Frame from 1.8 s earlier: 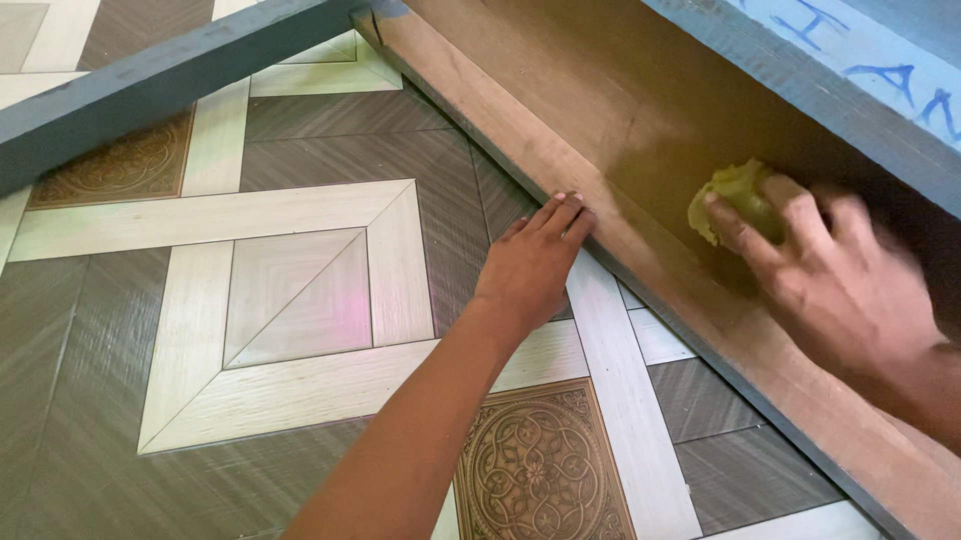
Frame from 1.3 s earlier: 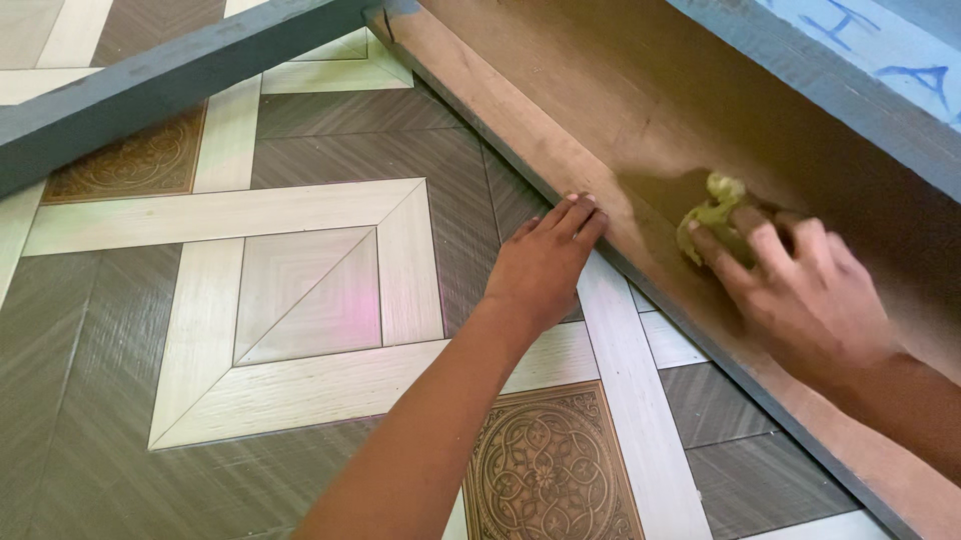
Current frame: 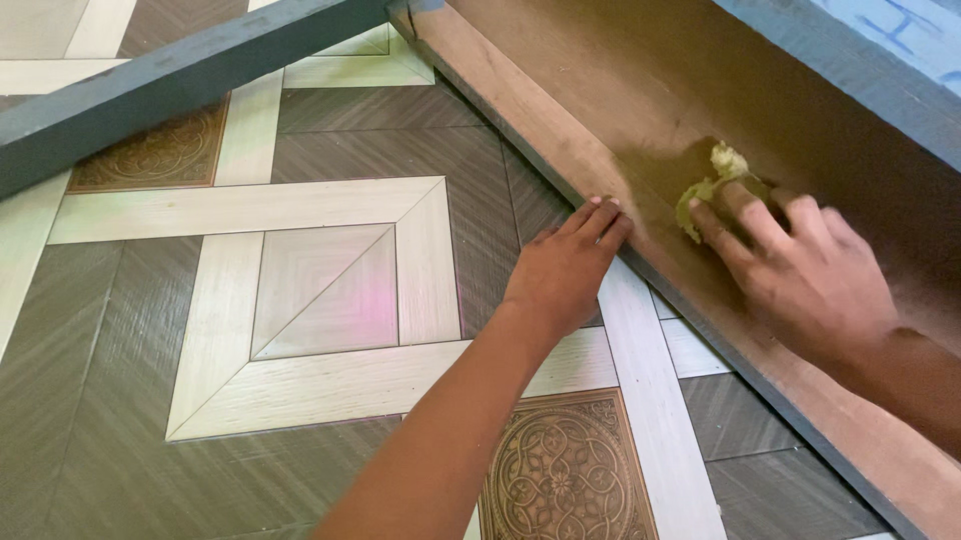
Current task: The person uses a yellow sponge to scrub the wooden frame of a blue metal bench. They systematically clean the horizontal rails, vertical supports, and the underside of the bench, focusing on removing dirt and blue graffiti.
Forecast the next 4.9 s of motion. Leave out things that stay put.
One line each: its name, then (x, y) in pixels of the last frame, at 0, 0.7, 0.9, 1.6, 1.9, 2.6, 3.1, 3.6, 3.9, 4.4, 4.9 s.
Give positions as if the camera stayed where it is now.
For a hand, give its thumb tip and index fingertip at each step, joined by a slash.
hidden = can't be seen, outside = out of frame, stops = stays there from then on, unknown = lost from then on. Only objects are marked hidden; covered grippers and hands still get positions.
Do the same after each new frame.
yellow sponge: (721, 195) (683, 118) (671, 144) (679, 123) (685, 145) (814, 307) (725, 201) (765, 218) (820, 256) (814, 238) (735, 152)
left hand: (583, 267)/(623, 221) (575, 276)/(620, 221) (580, 270)/(620, 220) (570, 283)/(614, 222) (572, 273)/(621, 218) (568, 280)/(620, 224) (573, 279)/(623, 222) (573, 278)/(624, 222) (573, 292)/(622, 226) (573, 281)/(623, 226) (573, 278)/(623, 226)
right hand: (756, 273)/(706, 209) (741, 177)/(671, 118) (710, 206)/(655, 149) (733, 190)/(673, 121) (736, 202)/(675, 143) (891, 409)/(794, 321) (776, 268)/(701, 221) (835, 281)/(733, 235) (921, 332)/(795, 280) (944, 316)/(808, 253) (825, 211)/(721, 165)

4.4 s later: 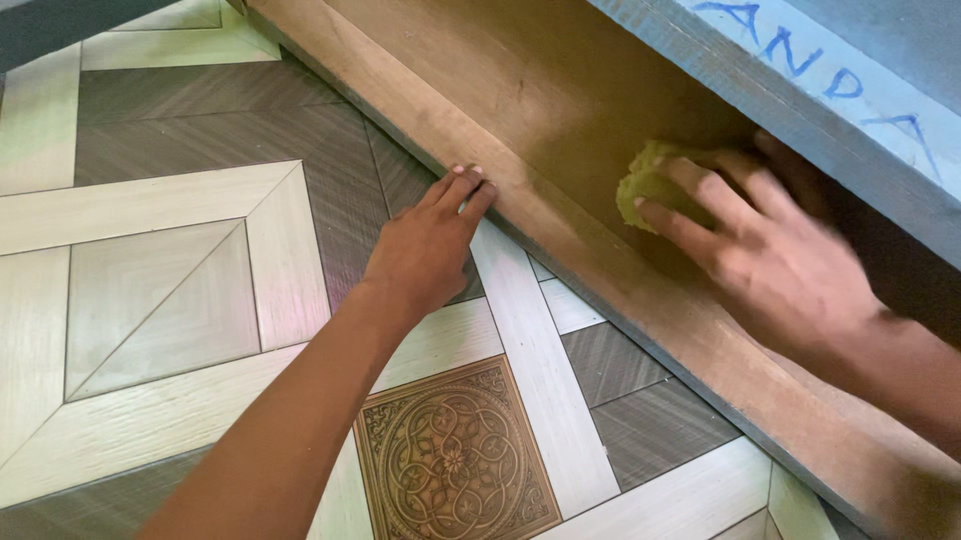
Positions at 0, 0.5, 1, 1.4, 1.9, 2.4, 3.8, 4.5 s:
yellow sponge: (656, 186) (575, 104) (704, 199) (755, 227) (576, 106) (597, 135) (541, 126) (623, 269)
right hand: (760, 247)/(652, 201) (658, 159)/(565, 119) (783, 279)/(696, 229) (831, 287)/(757, 249) (653, 158)/(570, 115) (687, 190)/(584, 144) (602, 179)/(542, 133) (632, 315)/(625, 270)

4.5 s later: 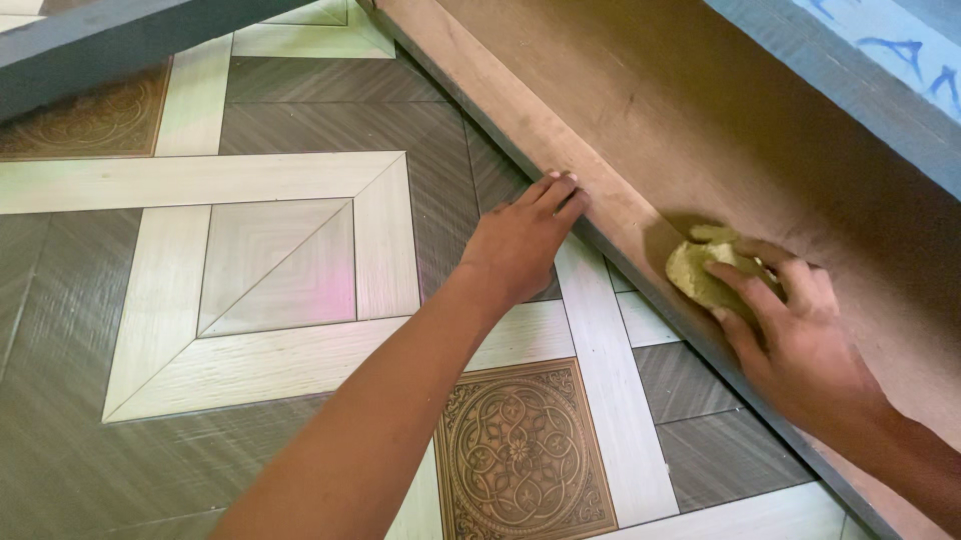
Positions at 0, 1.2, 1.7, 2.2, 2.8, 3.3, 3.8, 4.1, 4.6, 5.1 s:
yellow sponge: (715, 273) (639, 206) (532, 115) (528, 114) (570, 157) (535, 106) (613, 214) (589, 187) (567, 156) (558, 116)
left hand: (534, 246)/(582, 198) (590, 221)/(626, 160) (500, 139)/(517, 81) (490, 133)/(503, 85) (535, 174)/(551, 125) (498, 118)/(514, 69) (578, 232)/(597, 182) (554, 196)/(570, 145) (489, 206)/(535, 126) (298, 131)/(351, 53)
right hand: (720, 321)/(717, 275) (641, 251)/(639, 184) (542, 157)/(528, 104) (546, 157)/(529, 102) (589, 190)/(576, 150) (566, 145)/(538, 96) (640, 256)/(629, 215) (613, 232)/(597, 184) (595, 202)/(586, 156) (579, 158)/(558, 92)

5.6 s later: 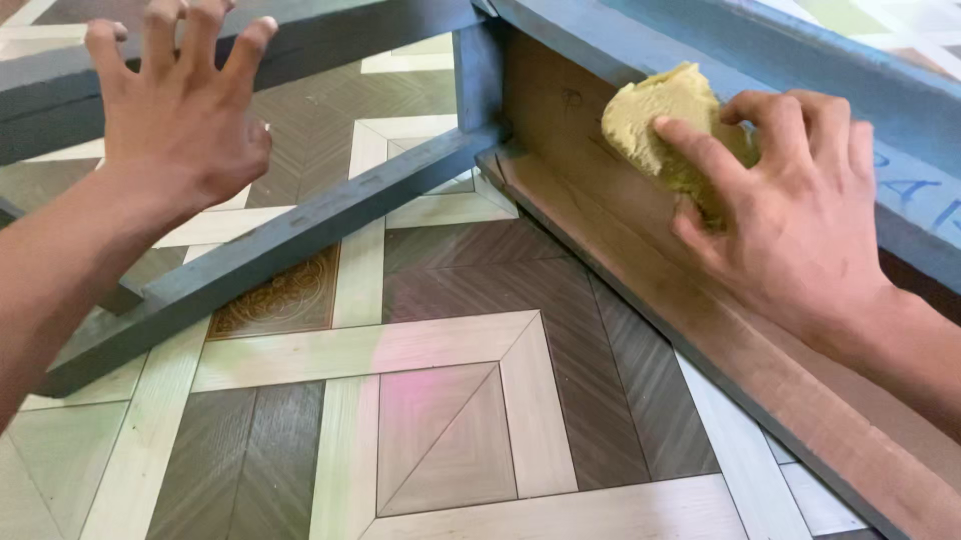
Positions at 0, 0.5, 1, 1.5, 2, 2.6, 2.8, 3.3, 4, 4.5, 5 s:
yellow sponge: (676, 132) (664, 46) (756, 57) (782, 48) (940, 93) outside outside outside outside outside hidden
left hand: (249, 132)/(256, 27) (227, 86)/(229, 7) (219, 89)/(214, 19) unknown
right hand: (696, 203)/(673, 130) (693, 87)/(683, 15) (815, 113)/(794, 38) (843, 110)/(812, 28) outside outside outside outside outside outside unknown

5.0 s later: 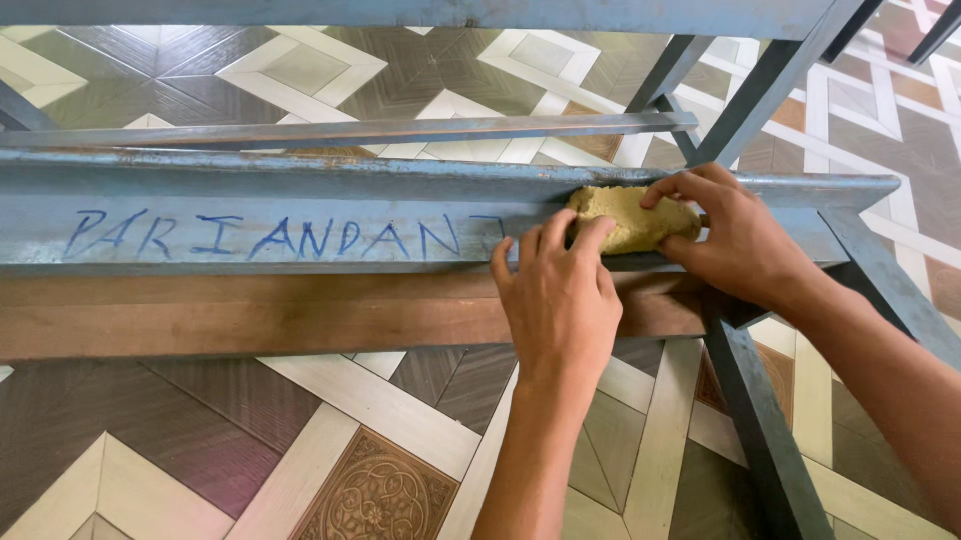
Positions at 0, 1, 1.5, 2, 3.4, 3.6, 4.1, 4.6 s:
yellow sponge: (634, 219) (689, 220) (605, 227) (718, 231) (649, 241) (649, 240) (761, 225) (701, 235)
left hand: (592, 264)/(599, 223) (650, 271)/(652, 217) (573, 251)/(564, 217) (674, 283)/(682, 230) (608, 276)/(603, 233) (615, 272)/(605, 227) (724, 301)/(737, 234) (673, 269)/(657, 223)
right hand: (672, 246)/(651, 204) (730, 257)/(711, 202) (643, 261)/(621, 214) (752, 259)/(743, 220) (688, 273)/(674, 227) (688, 277)/(674, 228) (813, 252)/(797, 210) (741, 265)/(725, 222)

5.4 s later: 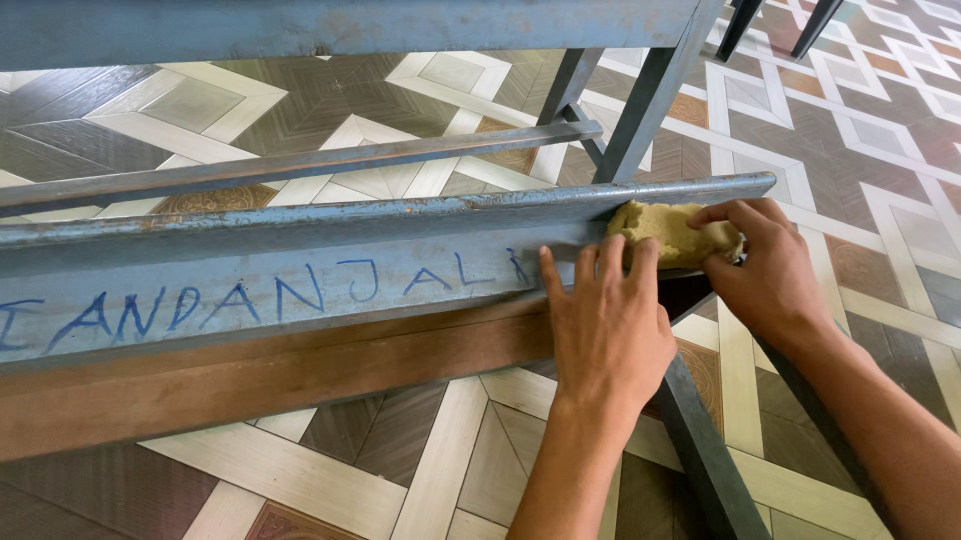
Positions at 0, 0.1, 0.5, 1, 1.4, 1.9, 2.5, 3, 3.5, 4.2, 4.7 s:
yellow sponge: (671, 235) (658, 238) (664, 218) (679, 210) (658, 227) (727, 217) (646, 241) (620, 241) (613, 233) (524, 265) (509, 264)
left hand: (651, 304)/(643, 245) (634, 292)/(620, 242) (664, 290)/(651, 231) (667, 295)/(656, 224) (650, 282)/(636, 236) (705, 294)/(693, 229) (618, 284)/(620, 233) (590, 285)/(592, 237) (587, 291)/(582, 228) (497, 316)/(474, 256) (490, 317)/(463, 252)
right hand: (715, 258)/(701, 221) (698, 261)/(682, 224) (721, 236)/(691, 205) (733, 231)/(708, 199) (704, 245)/(682, 213) (777, 244)/(751, 208) (693, 270)/(671, 230) (661, 262)/(637, 227) (653, 242)/(628, 214) (584, 304)/(545, 248) (545, 316)/(528, 251)

